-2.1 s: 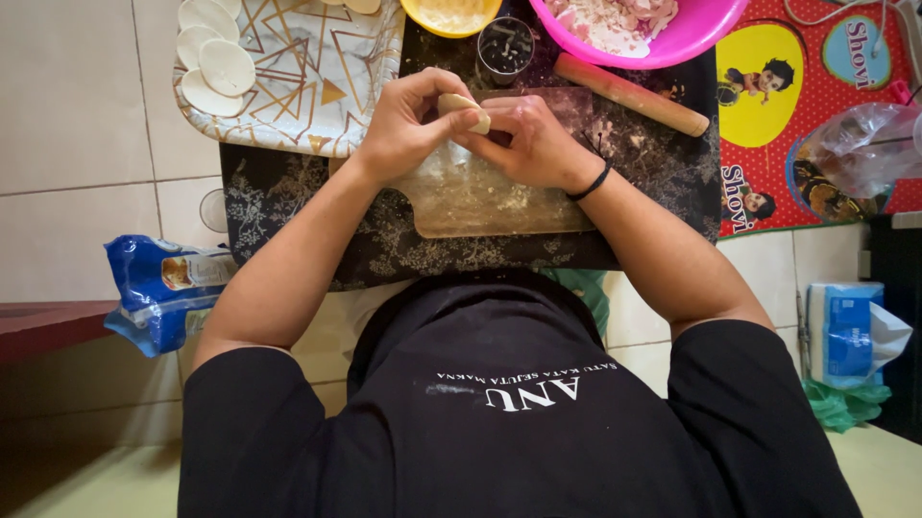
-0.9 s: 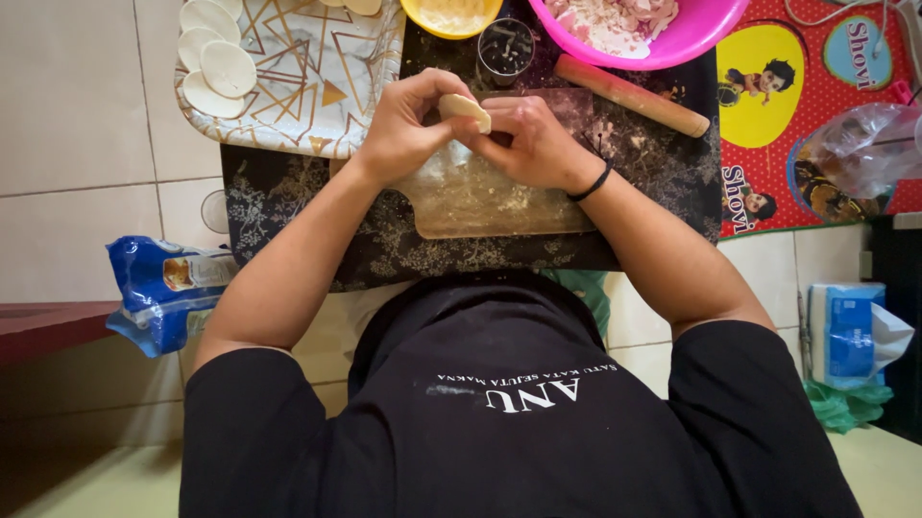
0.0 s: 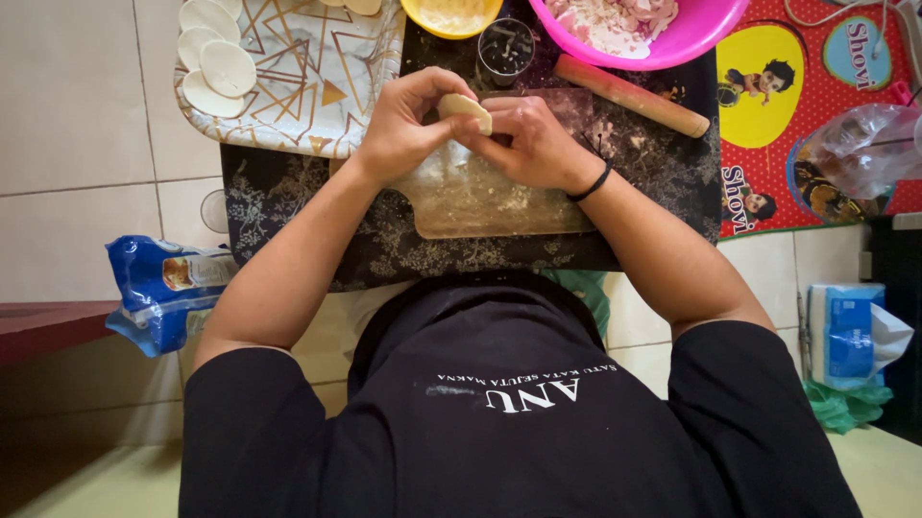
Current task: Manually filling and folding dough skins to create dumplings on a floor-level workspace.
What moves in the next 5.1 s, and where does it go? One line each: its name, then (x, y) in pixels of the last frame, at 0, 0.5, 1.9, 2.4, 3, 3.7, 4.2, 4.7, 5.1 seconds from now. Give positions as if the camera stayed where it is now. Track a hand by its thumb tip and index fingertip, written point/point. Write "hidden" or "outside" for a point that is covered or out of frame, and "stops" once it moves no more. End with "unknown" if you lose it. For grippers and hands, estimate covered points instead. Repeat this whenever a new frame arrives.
right hand: (465, 142)/(453, 138) (465, 139)/(463, 142) (460, 143)/(466, 145) (460, 141)/(443, 117) (464, 141)/(454, 134) (461, 141)/(443, 121) (464, 142)/(456, 137) stops

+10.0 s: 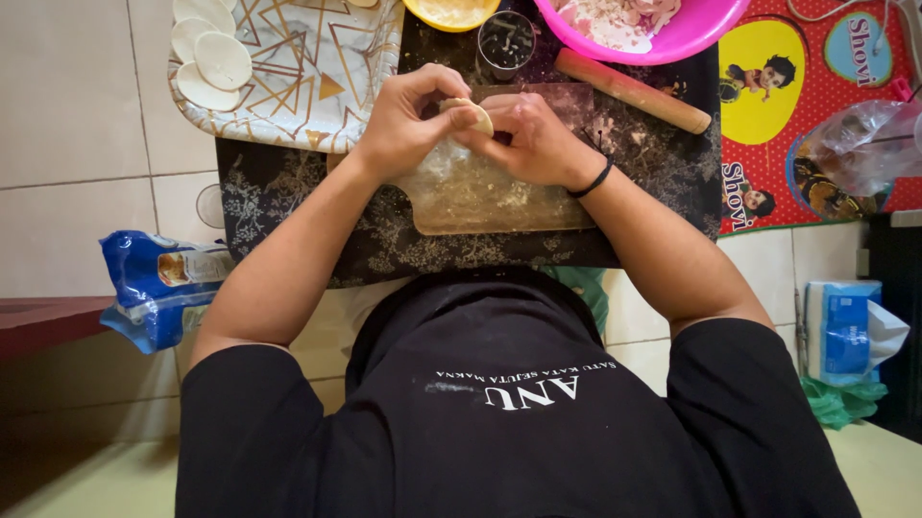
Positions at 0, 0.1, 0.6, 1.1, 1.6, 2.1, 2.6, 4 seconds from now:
left hand: (481, 116)/(471, 110) (476, 117)/(467, 110) (481, 128)/(470, 121) (480, 126)/(473, 107) (478, 122)/(475, 103) (481, 122)/(475, 102) (480, 120)/(477, 95) (481, 123)/(478, 91)

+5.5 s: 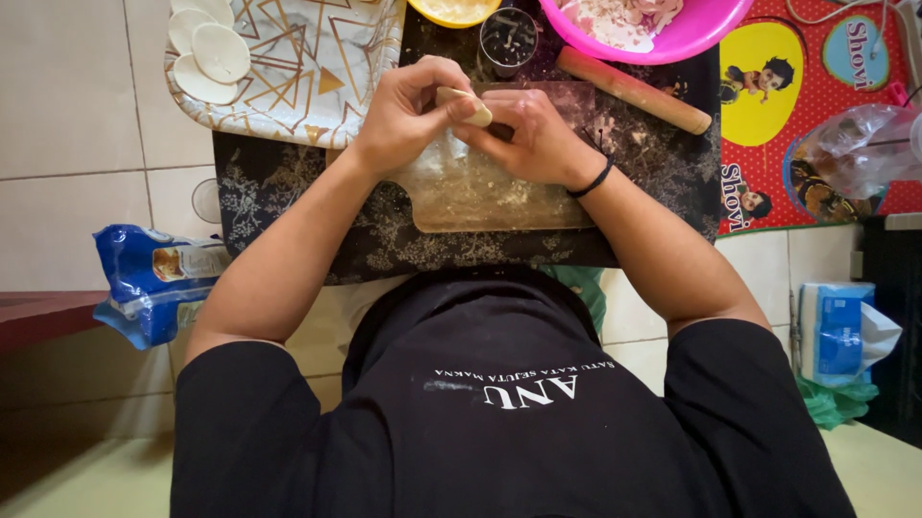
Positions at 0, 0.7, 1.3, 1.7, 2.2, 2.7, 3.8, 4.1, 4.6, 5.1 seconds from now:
right hand: (462, 135)/(457, 126) (465, 134)/(446, 110) (463, 131)/(453, 122) (467, 134)/(462, 134) (464, 132)/(460, 132) (464, 133)/(461, 132) (464, 131)/(454, 124) (465, 135)/(458, 129) (467, 134)/(461, 134) (465, 139)/(454, 129)

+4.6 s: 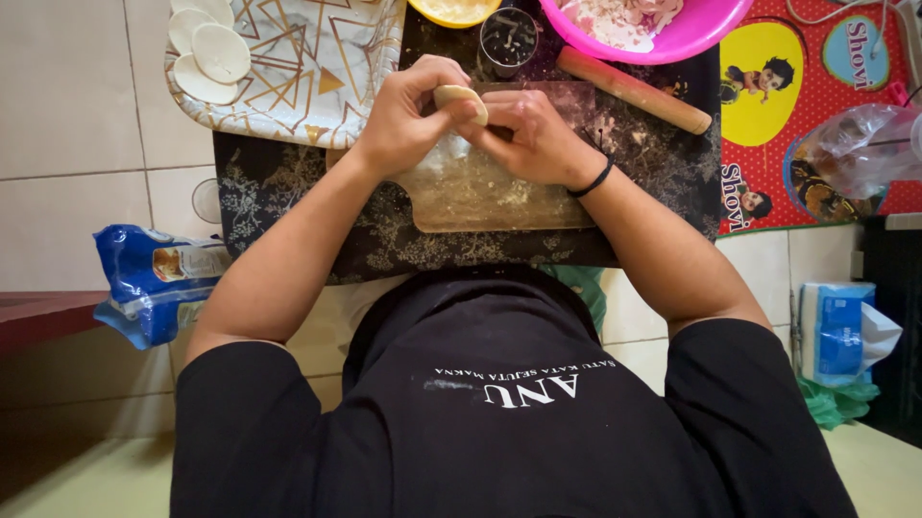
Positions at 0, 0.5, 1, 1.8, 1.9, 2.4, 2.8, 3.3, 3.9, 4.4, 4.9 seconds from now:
left hand: (481, 111)/(474, 108) (475, 108)/(469, 107) (476, 106)/(469, 96) (476, 112)/(475, 94) (477, 113)/(474, 95) (472, 104)/(475, 88) (472, 105)/(477, 84) (470, 97)/(476, 100) stops
right hand: (466, 134)/(460, 133) (464, 138)/(453, 129) (465, 137)/(454, 131) (466, 131)/(463, 135) (463, 135)/(464, 134) (473, 122)/(475, 132) (474, 114)/(480, 137) (474, 117)/(476, 136) (462, 138)/(463, 133) (457, 133)/(487, 140) (457, 135)/(487, 145)

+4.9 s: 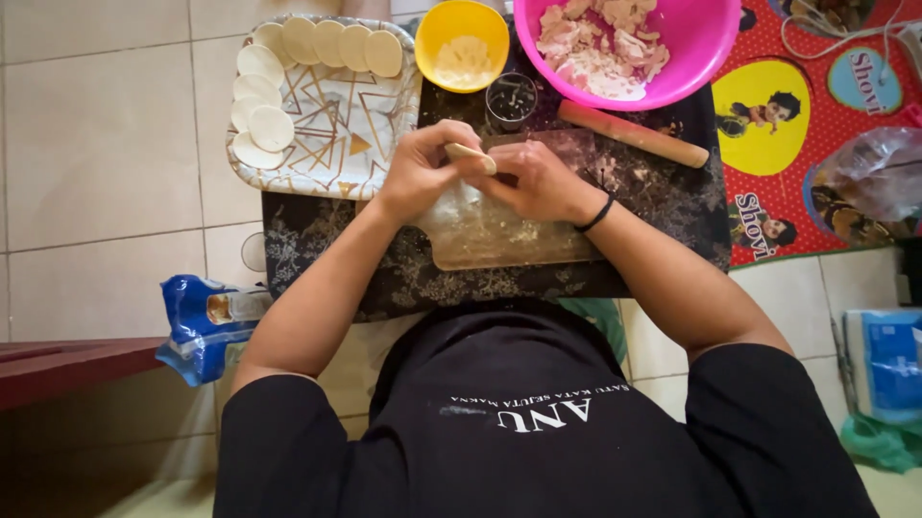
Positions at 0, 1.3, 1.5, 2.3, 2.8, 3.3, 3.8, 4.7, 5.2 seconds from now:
right hand: (471, 183)/(498, 191) (472, 178)/(505, 190) (469, 182)/(503, 192) (468, 175)/(491, 189) (472, 176)/(495, 194) (479, 167)/(503, 196) (478, 172)/(501, 198) (480, 179)/(469, 173) (477, 179)/(471, 178)

